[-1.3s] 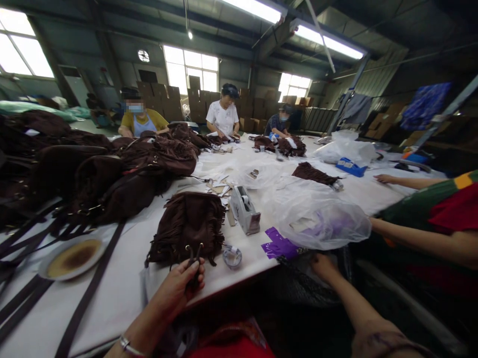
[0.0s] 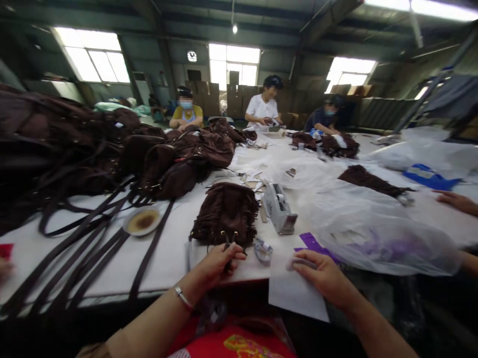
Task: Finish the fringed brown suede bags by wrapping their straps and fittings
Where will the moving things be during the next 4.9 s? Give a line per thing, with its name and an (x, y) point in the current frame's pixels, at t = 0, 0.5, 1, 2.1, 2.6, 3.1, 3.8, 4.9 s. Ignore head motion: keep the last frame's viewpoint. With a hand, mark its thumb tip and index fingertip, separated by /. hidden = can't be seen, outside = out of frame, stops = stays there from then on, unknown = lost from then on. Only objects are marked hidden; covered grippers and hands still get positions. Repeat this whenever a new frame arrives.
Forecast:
white wrapping paper sheet: (296, 284) (242, 271) (233, 268) (234, 262) (235, 263) (230, 259) (227, 251) (226, 249)
left hand: (239, 245)/(241, 252) (234, 255)/(232, 252) (222, 255)/(220, 261) (227, 250)/(228, 263) (231, 258)/(234, 261) (230, 259)/(229, 264) (227, 252)/(230, 262) (228, 250)/(229, 260)
right hand: (293, 267)/(291, 265) (245, 257)/(243, 252) (231, 252)/(230, 251) (225, 254)/(227, 252) (233, 255)/(235, 256) (229, 255)/(231, 255) (237, 262)/(232, 248) (289, 227)/(293, 232)

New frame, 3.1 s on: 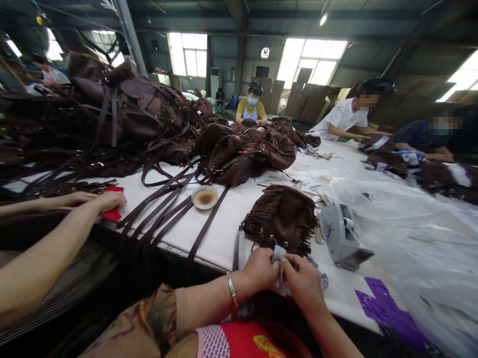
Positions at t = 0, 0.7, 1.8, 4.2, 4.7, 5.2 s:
white wrapping paper sheet: (279, 263) (277, 254) (276, 251) (274, 260) (275, 260) (277, 256)
left hand: (278, 262)/(275, 267) (278, 254)/(278, 265) (278, 253)/(276, 263) (278, 250)/(278, 258) (278, 266)/(277, 277) (279, 273)/(279, 286)
right hand: (281, 259)/(280, 259) (293, 270)/(287, 254) (359, 260)/(361, 268) (278, 251)/(280, 260) unknown

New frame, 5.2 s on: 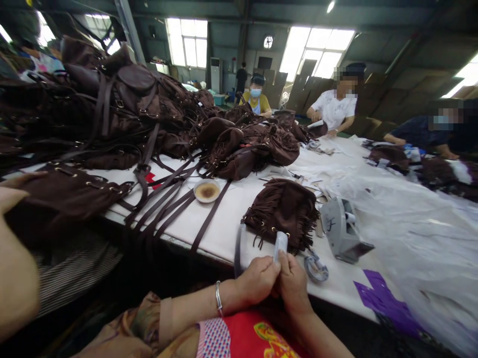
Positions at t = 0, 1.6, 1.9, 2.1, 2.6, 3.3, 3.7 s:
piece of clear tape: hidden (355, 257) (309, 259) (282, 256) hidden hidden hidden
left hand: (282, 264)/(281, 277) (279, 257)/(274, 270) (279, 261)/(275, 271) (277, 265)/(277, 270) (271, 264)/(276, 256) (279, 254)/(279, 262) (279, 254)/(281, 262)
right hand: (281, 250)/(278, 265) (363, 262)/(360, 267) (315, 261)/(313, 269) (281, 254)/(286, 270) (280, 256)/(281, 268) (282, 254)/(282, 269) (287, 257)/(283, 266)

